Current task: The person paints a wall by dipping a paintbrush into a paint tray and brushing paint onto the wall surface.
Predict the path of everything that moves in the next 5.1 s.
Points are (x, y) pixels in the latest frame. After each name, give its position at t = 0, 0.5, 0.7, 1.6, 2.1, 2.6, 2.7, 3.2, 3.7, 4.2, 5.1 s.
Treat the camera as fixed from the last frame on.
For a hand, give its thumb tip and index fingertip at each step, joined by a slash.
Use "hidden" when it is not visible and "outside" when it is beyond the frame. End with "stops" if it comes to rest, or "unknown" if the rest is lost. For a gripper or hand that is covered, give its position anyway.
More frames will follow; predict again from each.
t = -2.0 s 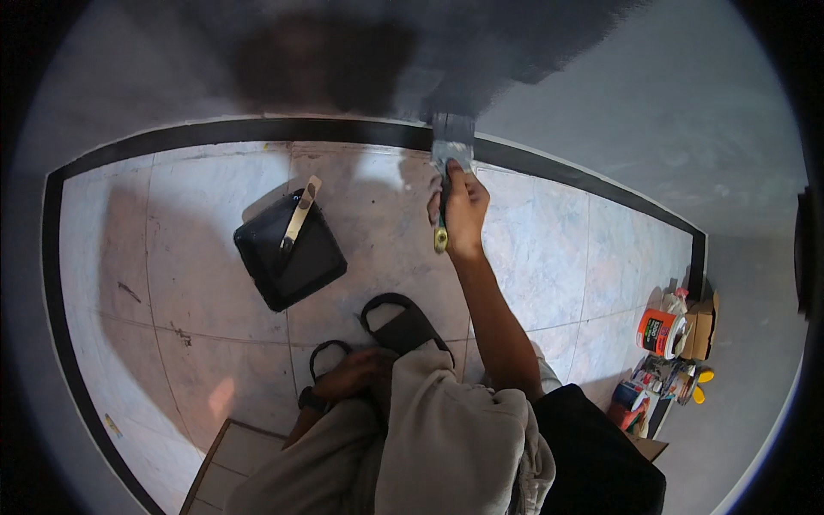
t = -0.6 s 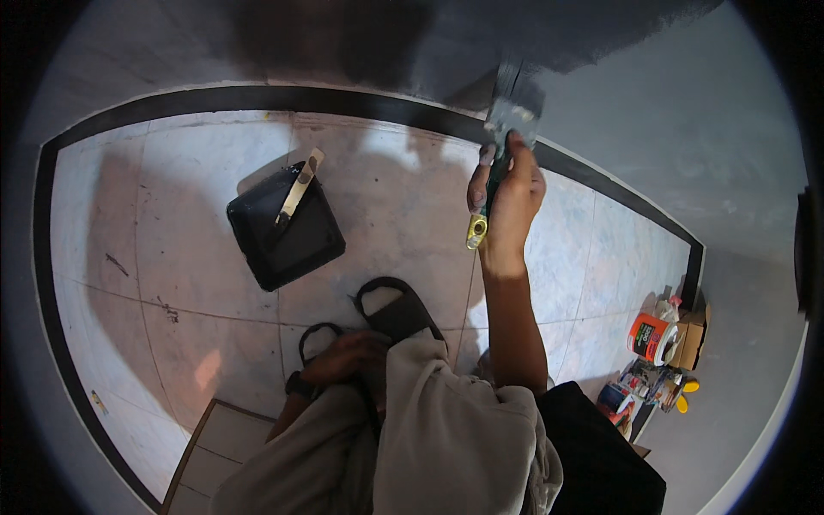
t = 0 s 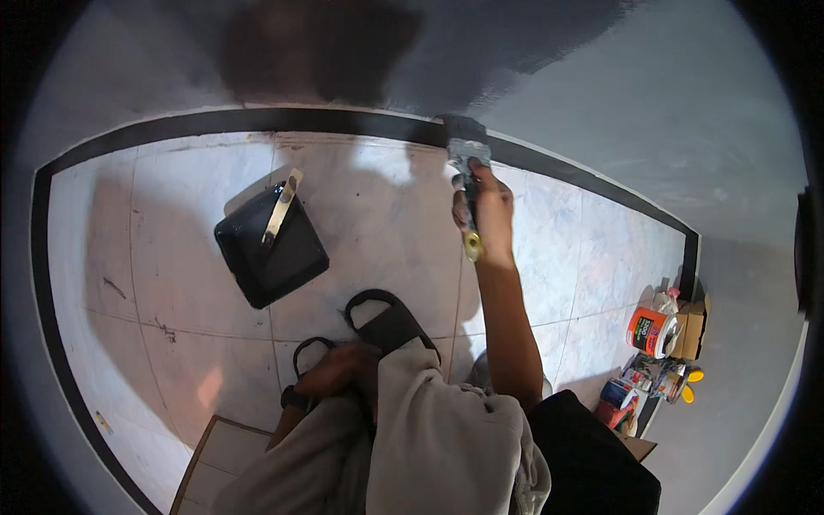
paintbrush with green and yellow handle: (469, 170) (462, 147) (472, 158) (536, 93) (459, 164) (500, 155) (472, 179) (501, 148) (496, 154) (484, 173) (491, 171)
right hand: (478, 157)/(463, 178) (469, 137)/(455, 157) (477, 150)/(460, 173) (551, 90)/(517, 115) (464, 160)/(456, 184) (516, 150)/(494, 179) (481, 170)/(466, 190) (516, 145)/(491, 165) (509, 153)/(486, 176) (496, 165)/(482, 189) (502, 164)/(486, 183)

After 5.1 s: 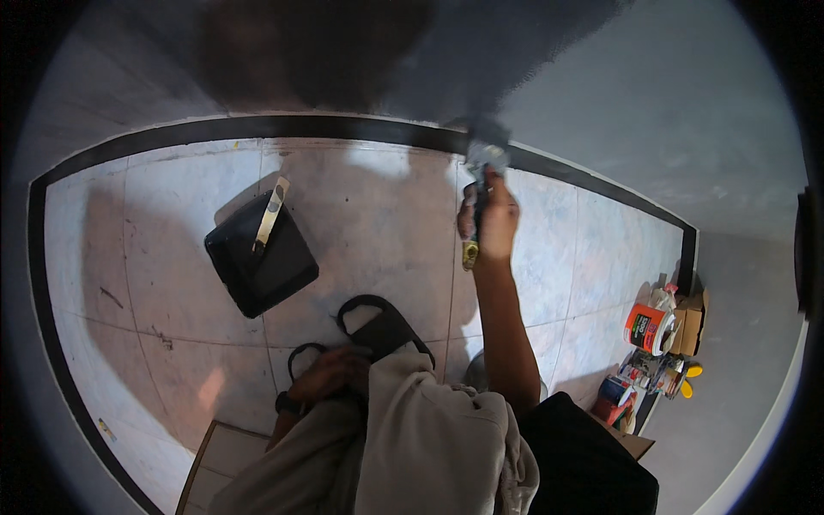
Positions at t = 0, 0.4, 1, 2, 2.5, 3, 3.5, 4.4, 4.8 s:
paintbrush with green and yellow handle: (482, 176) (414, 204) (298, 262) (336, 231) (321, 222) (385, 215) (477, 190) (472, 181) (466, 182)
left hand: (352, 370)/(366, 354) (363, 362)/(379, 347) (376, 360)/(393, 346) (368, 353)/(387, 339) (363, 357)/(384, 340) (365, 358)/(387, 339) (349, 351)/(370, 337) (341, 357)/(354, 341) (339, 359)/(353, 343)
right hand: (493, 169)/(476, 188) (417, 201)/(406, 215) (310, 266)/(300, 254) (335, 228)/(345, 229) (335, 229)/(333, 219) (407, 222)/(386, 207) (489, 188)/(477, 204) (477, 182)/(462, 196) (473, 181)/(459, 193)

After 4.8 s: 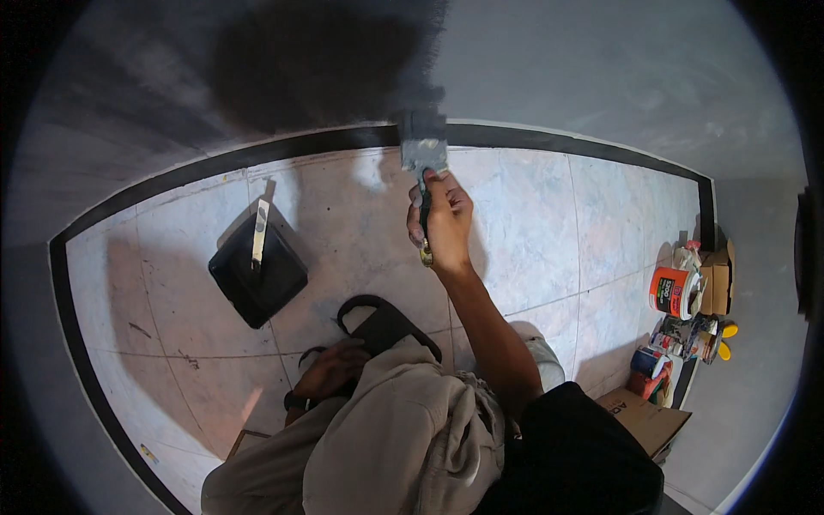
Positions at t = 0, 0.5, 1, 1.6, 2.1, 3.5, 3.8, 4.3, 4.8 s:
paintbrush with green and yellow handle: (424, 170) (419, 154) (418, 155) (423, 175) (451, 149) (302, 253) (333, 230) (278, 250) (266, 282)
left hand: (345, 359)/(359, 343) (345, 361)/(359, 347) (344, 362)/(359, 347) (344, 359)/(359, 343) (345, 362)/(362, 344) (363, 360)/(373, 335) (358, 359)/(373, 333) (357, 354)/(376, 330) (356, 352)/(374, 330)
right hand: (430, 168)/(419, 182) (427, 156)/(420, 171) (421, 162)/(410, 166) (420, 187)/(422, 174) (447, 165)/(458, 142) (332, 271)/(328, 261) (367, 235)/(363, 220) (280, 228)/(273, 214) (274, 285)/(263, 272)

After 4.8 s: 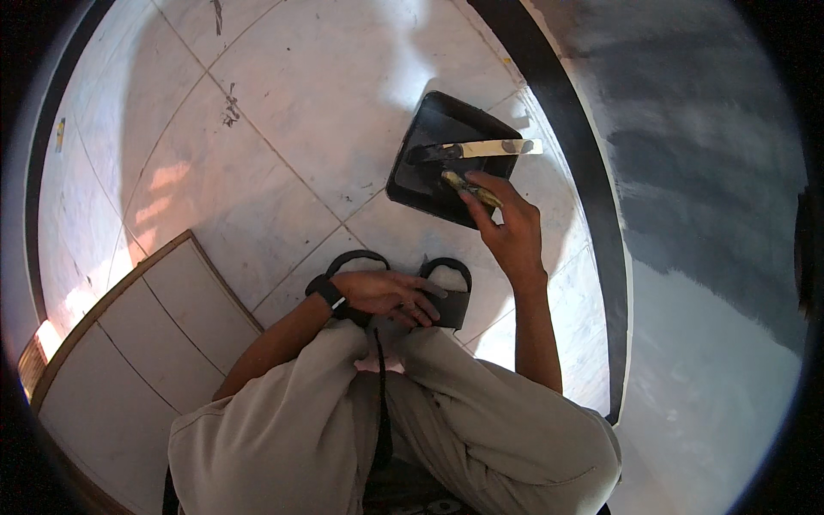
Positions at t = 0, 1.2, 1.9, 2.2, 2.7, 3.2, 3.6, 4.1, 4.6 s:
paintbrush with green and yellow handle: (463, 185) (490, 192) (537, 214) (546, 217) (542, 212) (563, 212) (535, 214) (542, 222) (580, 263)
left hand: (417, 302)/(440, 297) (415, 304)/(439, 298) (417, 301)/(441, 295) (417, 298)/(440, 294) (417, 299)/(440, 295) (416, 301)/(440, 296) (415, 299)/(440, 294) (416, 297)/(438, 294) (403, 291)/(424, 290)
right hand: (466, 198)/(475, 177) (477, 188)/(484, 181) (537, 208)/(541, 209) (547, 212)/(551, 211) (545, 206)/(546, 207) (571, 213)/(566, 206) (545, 219)/(542, 204) (555, 224)/(549, 209) (593, 271)/(589, 245)

